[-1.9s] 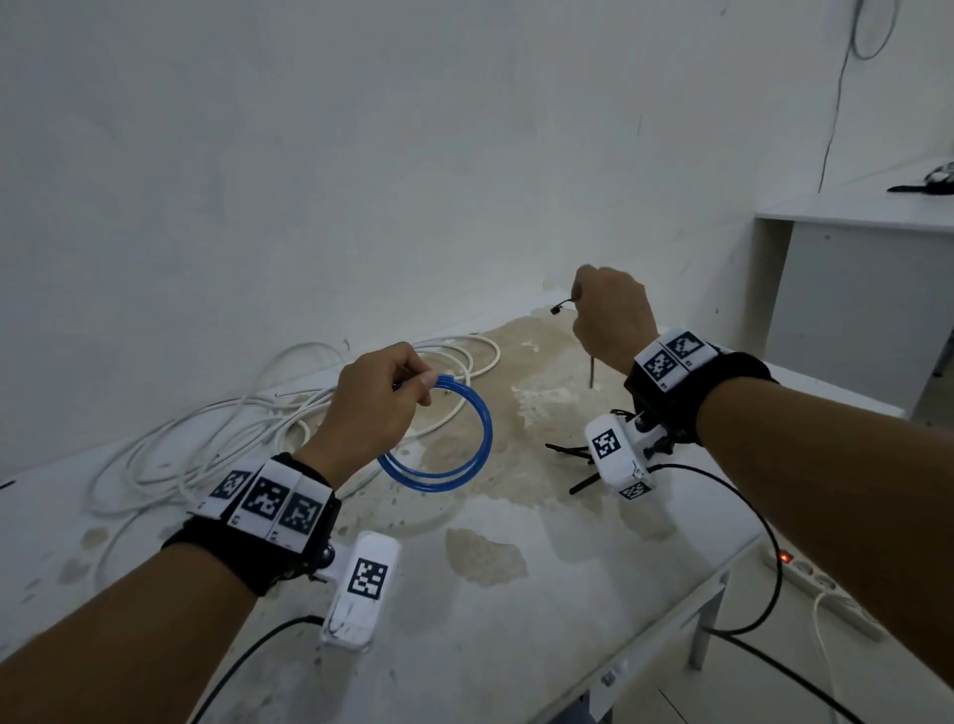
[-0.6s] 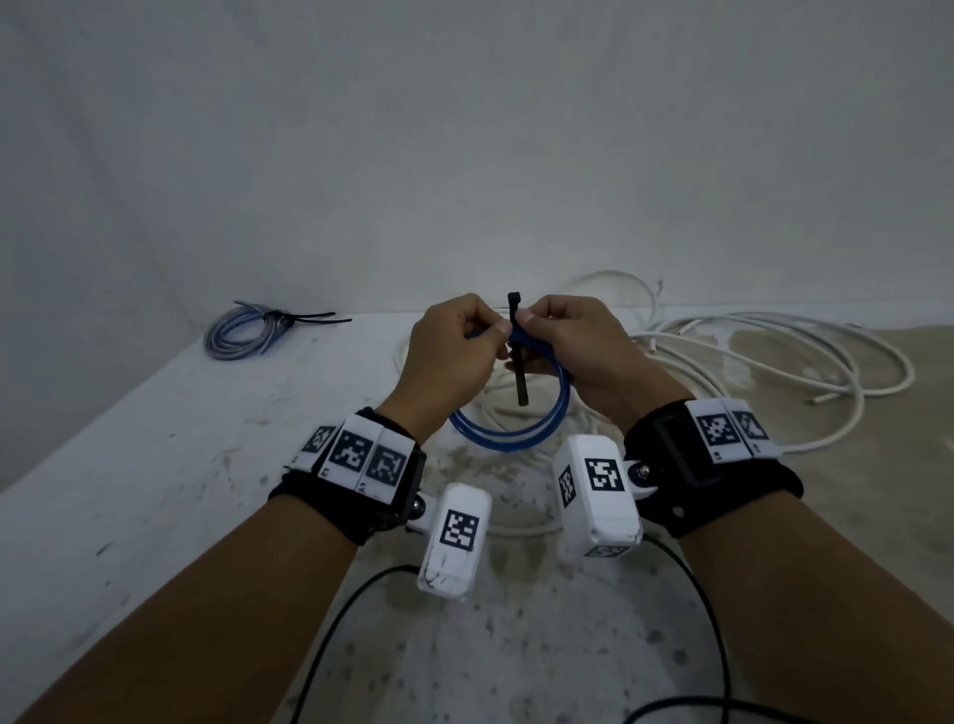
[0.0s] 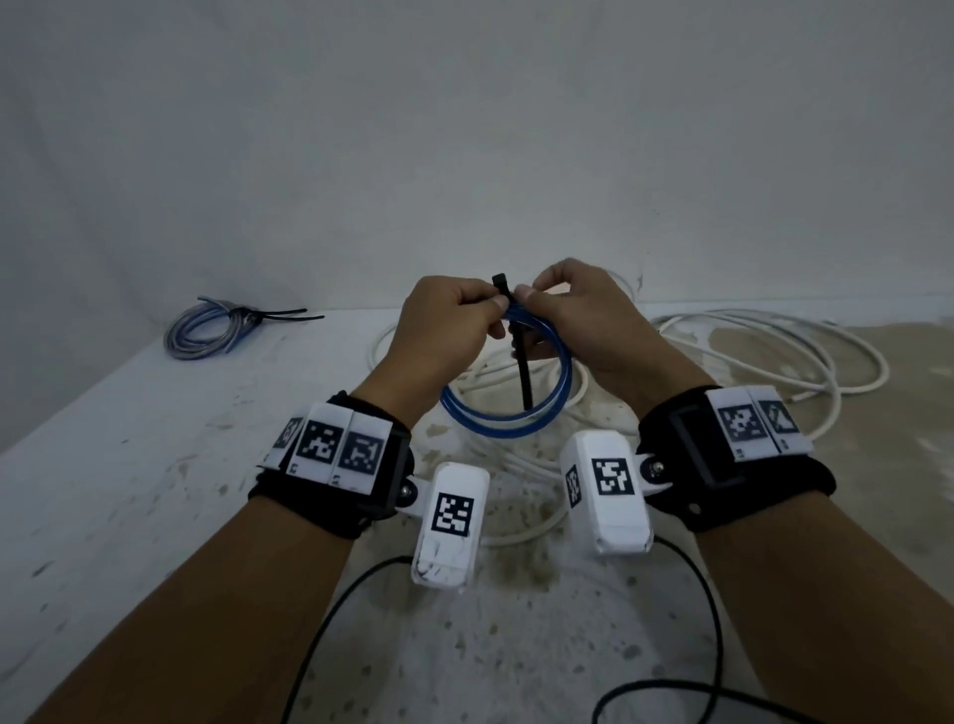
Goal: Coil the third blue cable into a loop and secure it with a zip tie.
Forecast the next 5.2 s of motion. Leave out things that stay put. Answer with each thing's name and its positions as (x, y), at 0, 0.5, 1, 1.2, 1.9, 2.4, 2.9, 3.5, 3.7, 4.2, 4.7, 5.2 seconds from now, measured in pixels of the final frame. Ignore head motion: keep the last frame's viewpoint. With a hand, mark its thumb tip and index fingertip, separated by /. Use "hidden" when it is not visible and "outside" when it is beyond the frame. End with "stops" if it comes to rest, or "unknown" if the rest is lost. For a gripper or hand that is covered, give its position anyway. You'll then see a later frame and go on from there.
blue cable coil: (507, 373) (483, 373) (483, 380) (481, 382) (486, 402) (485, 402) (484, 399) (497, 399) (512, 396) (509, 393) (517, 398) (520, 389)
black zip tie: (517, 340) (473, 296) (472, 289) (469, 296) (495, 312) (502, 312) (499, 313) (515, 328) (522, 330) (512, 321) (549, 311) (539, 288)
left hand: (499, 296)/(518, 314) (474, 303)/(490, 306) (472, 300)/(481, 316) (468, 309)/(476, 322) (484, 326)/(499, 339) (491, 321)/(505, 336) (485, 320)/(498, 335) (503, 316)/(517, 337) (513, 309)/(521, 337) (501, 323)/(518, 338) (534, 319)/(554, 333) (519, 304)/(532, 335)
right hand: (516, 288)/(530, 295) (469, 352)/(469, 339) (493, 270)/(480, 244) (480, 287)/(467, 283) (496, 305)/(503, 274) (502, 315)/(502, 287) (506, 288)/(504, 298) (511, 283)/(515, 286) (503, 263)/(520, 275) (505, 269)/(518, 301) (553, 269)/(548, 285) (540, 264)/(542, 290)

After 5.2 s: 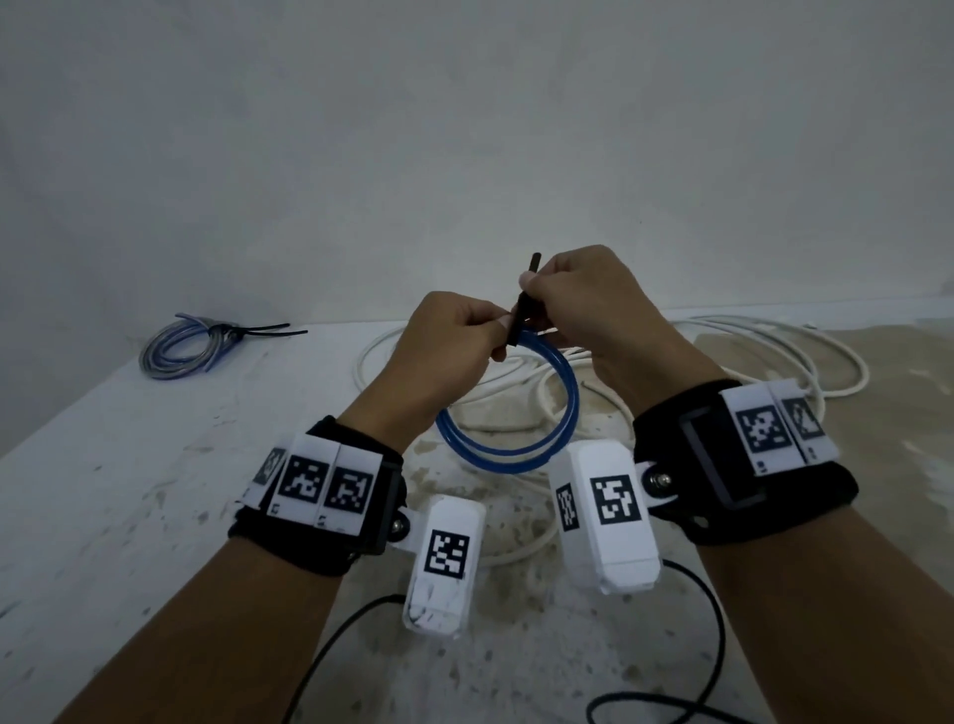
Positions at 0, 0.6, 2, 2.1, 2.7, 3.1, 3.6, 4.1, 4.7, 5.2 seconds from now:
blue cable coil: (508, 403) (502, 393) (519, 410) (521, 409) (524, 414) (540, 381) (532, 397) (522, 399) (524, 399) (517, 409)
black zip tie: (525, 300) (524, 291) (536, 309) (537, 336) (551, 284) (563, 259) (550, 276) (533, 275) stops
left hand: (505, 317)/(519, 348) (497, 306)/(503, 343) (520, 317)/(521, 355) (520, 319)/(521, 360) (526, 322)/(518, 370) (510, 304)/(546, 316) (515, 312)/(532, 309) (507, 317)/(520, 347) (505, 318)/(513, 352) (530, 316)/(534, 347)
right hand: (525, 277)/(527, 302) (524, 285)/(526, 301) (520, 293)/(535, 325) (522, 298)/(537, 332) (535, 277)/(544, 301) (554, 250)/(559, 274) (533, 279)/(550, 297) (517, 279)/(537, 290) (519, 282)/(539, 298) (515, 290)/(535, 303)

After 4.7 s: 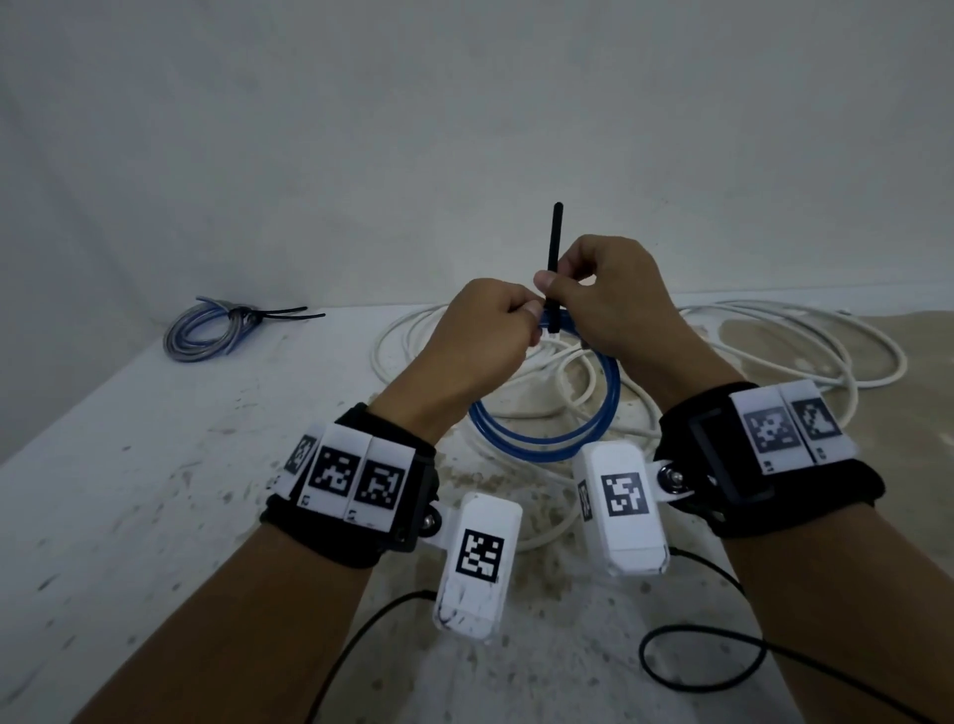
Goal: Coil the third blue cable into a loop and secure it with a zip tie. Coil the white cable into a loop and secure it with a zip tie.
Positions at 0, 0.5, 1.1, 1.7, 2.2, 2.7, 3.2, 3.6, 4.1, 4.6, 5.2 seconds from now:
blue cable coil: (544, 388) (537, 398) (545, 418) (476, 346) (312, 315) (243, 346) (171, 311) (199, 317) (207, 320) stops
black zip tie: (555, 263) (554, 259) (556, 282) (535, 211) (394, 230) (331, 257) (310, 278) (298, 290) (287, 302) stops
white cable: (547, 413) (547, 413) (547, 413) (547, 413) (547, 413) (547, 413) (547, 413) (547, 413) (547, 413) (547, 413) (573, 374)
left hand: (525, 304)/(533, 339) (551, 302)/(554, 335) (555, 330)/(559, 356) (473, 239)/(483, 265) (258, 223)/(290, 253) (201, 273)/(233, 302) (143, 380)/(170, 402) (163, 403)/(177, 410) (141, 395)/(168, 409) (310, 365)/(307, 371) (538, 380)/(529, 372)
right hand: (540, 266)/(560, 283) (535, 275)/(556, 289) (538, 299)/(558, 312) (517, 213)/(518, 242) (353, 181)/(350, 219) (266, 279)/(274, 296) (220, 287)/(214, 302) (222, 303)/(240, 308) (235, 280)/(249, 315) (525, 330)/(545, 348) (652, 403)/(710, 379)

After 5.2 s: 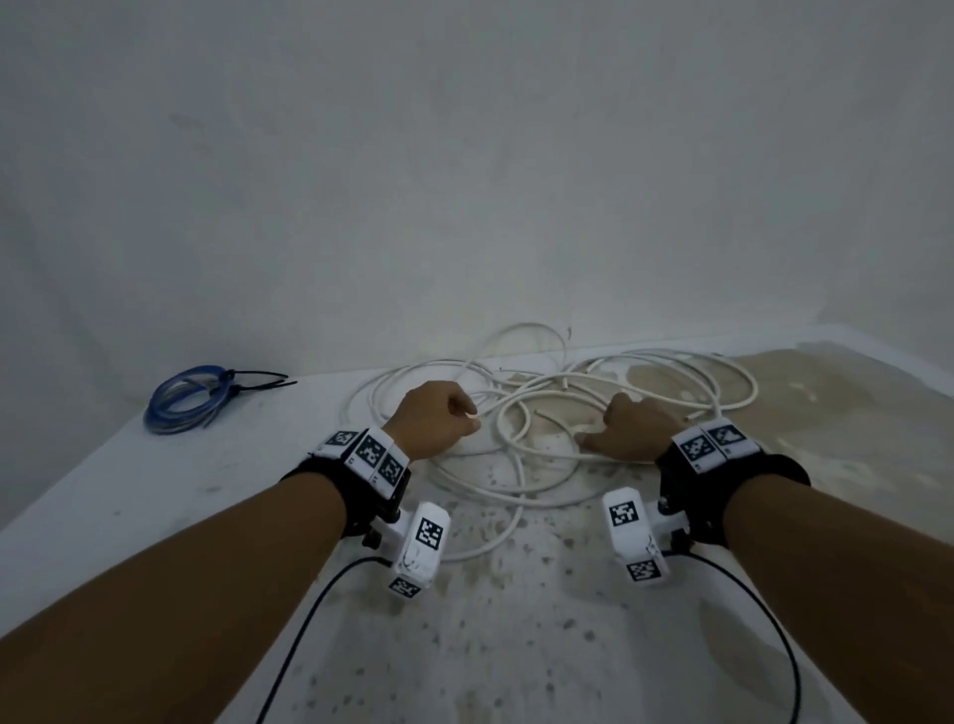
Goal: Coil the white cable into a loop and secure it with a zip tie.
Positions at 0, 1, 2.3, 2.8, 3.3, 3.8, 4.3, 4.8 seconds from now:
white cable: (499, 411) (382, 389) (408, 440) (501, 403) (500, 402) (504, 399) (478, 477) (456, 392)
left hand: (480, 420)/(473, 415) (371, 231)/(385, 277) (283, 247)/(284, 284) (427, 315)/(428, 285) (413, 412)/(411, 442) (455, 428)/(466, 464) (323, 395)/(344, 392) (429, 310)/(446, 319)
right hand: (573, 433)/(619, 411) (577, 412)/(590, 405) (563, 360)/(552, 362) (584, 369)/(566, 385) (563, 334)/(559, 326) (576, 339)/(575, 333) (619, 393)/(596, 389) (512, 282)/(490, 290)

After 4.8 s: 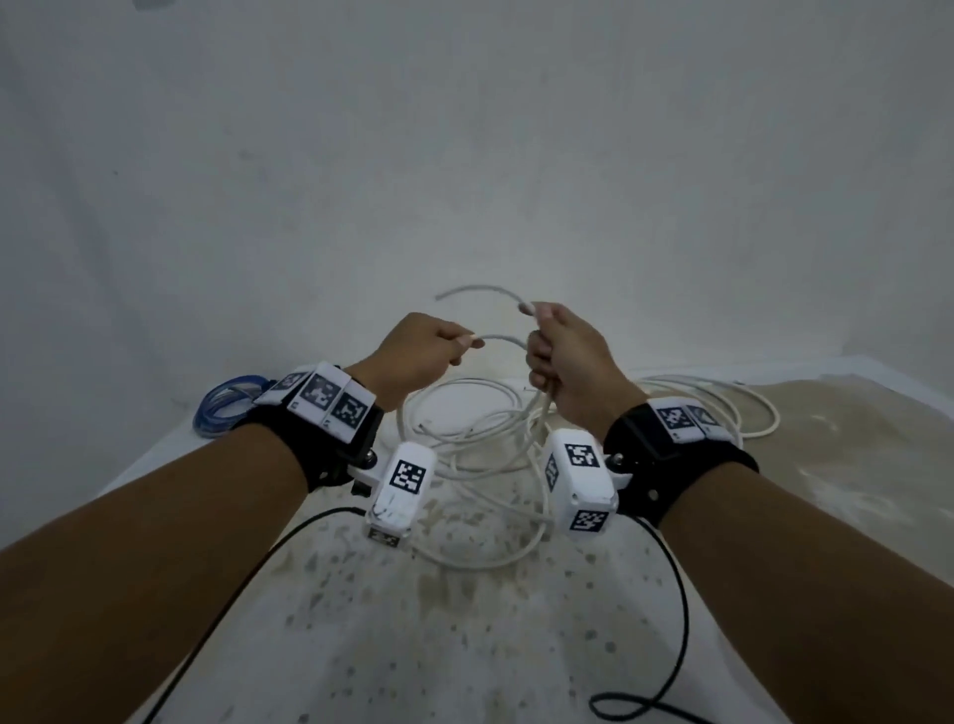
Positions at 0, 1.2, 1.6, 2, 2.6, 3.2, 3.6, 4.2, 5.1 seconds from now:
white cable: (484, 411) (444, 385) (462, 369) (459, 366) (455, 364) (465, 370) (468, 380) (504, 278) (575, 303)
left hand: (467, 333)/(481, 342) (415, 329)/(429, 338) (440, 309)/(453, 317) (460, 283)/(465, 304) (442, 284)/(449, 324) (461, 288)/(464, 328) (462, 304)/(467, 328) (469, 363)/(474, 422) (520, 302)/(545, 309)
right hand: (543, 310)/(523, 317) (479, 319)/(458, 323) (496, 305)/(475, 324) (484, 300)/(475, 317) (503, 286)/(492, 312) (484, 295)/(472, 331) (474, 312)/(478, 345) (549, 235)/(538, 260) (635, 268)/(616, 289)

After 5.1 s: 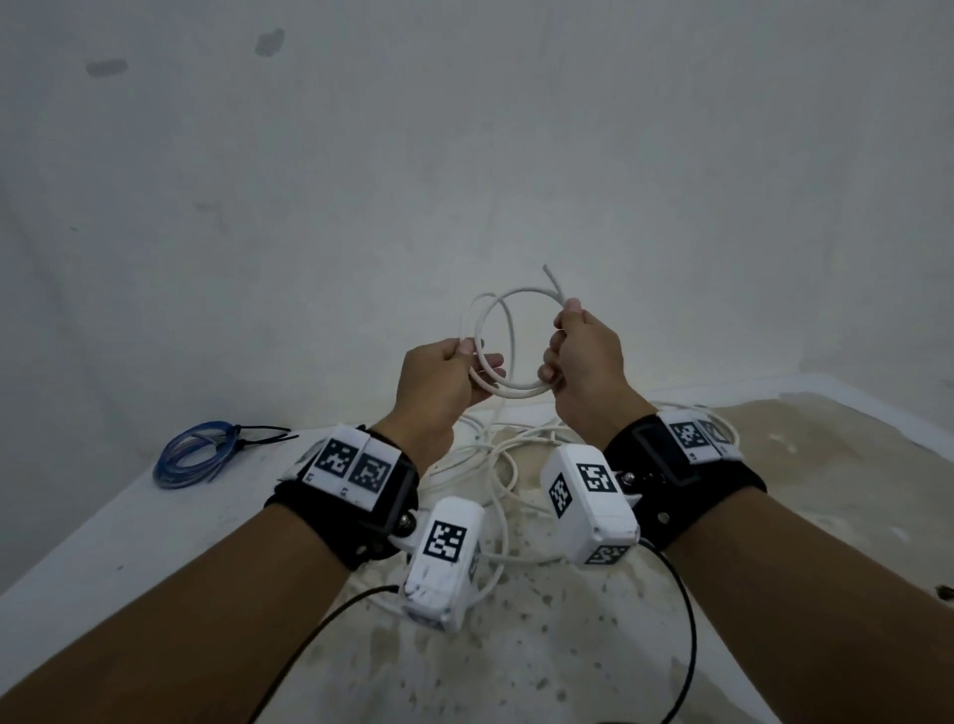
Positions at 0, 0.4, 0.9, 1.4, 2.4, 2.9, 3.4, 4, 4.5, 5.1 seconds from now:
white cable: (517, 342) (468, 352) (434, 386) (415, 391) (408, 392) (414, 398) (416, 408) (429, 415) (459, 346) (432, 358)
left hand: (463, 343)/(487, 349) (421, 330)/(433, 325) (396, 332)/(412, 346) (393, 332)/(420, 339) (393, 316)/(407, 334) (390, 317)/(410, 333) (402, 331)/(418, 350) (405, 335)/(427, 356) (428, 371)/(447, 403) (374, 339)/(399, 341)
right hand: (574, 305)/(555, 326) (515, 321)/(498, 344) (467, 340)/(460, 372) (452, 342)/(448, 373) (445, 321)/(439, 354) (444, 344)/(406, 367) (443, 365)/(414, 378) (439, 334)/(444, 371) (521, 308)/(499, 336) (486, 328)/(468, 355)

